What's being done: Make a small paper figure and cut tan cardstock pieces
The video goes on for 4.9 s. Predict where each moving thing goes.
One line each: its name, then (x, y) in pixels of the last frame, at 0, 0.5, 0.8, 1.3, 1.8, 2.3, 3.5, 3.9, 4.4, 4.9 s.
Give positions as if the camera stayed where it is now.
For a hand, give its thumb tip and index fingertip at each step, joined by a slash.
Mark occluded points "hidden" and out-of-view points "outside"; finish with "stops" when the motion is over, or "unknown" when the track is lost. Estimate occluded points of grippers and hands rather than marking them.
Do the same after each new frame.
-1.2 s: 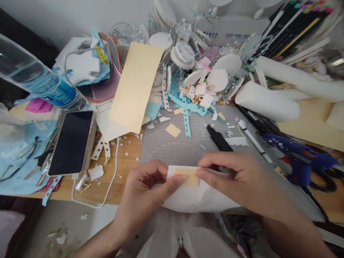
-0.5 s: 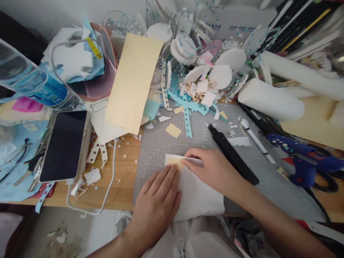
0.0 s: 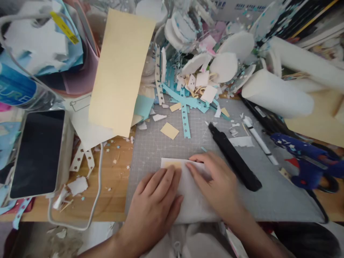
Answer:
white paper sheet: (191, 193) (190, 190) (190, 190) (191, 189) (193, 188) (193, 186) (193, 191) stops
left hand: (179, 192)/(180, 172) (181, 192)/(182, 171) (179, 191)/(181, 171) (193, 188)/(185, 164) (192, 186)/(186, 162) (191, 187)/(188, 162) (181, 191)/(183, 166) stops
right hand: (190, 162)/(190, 163) (191, 162)/(191, 163) (192, 162)/(191, 163) (193, 161)/(191, 162) (193, 160)/(193, 162) (194, 159)/(193, 166) (194, 165)/(192, 164) (191, 161)/(189, 166) (194, 165)/(189, 171) (191, 166)/(190, 172)

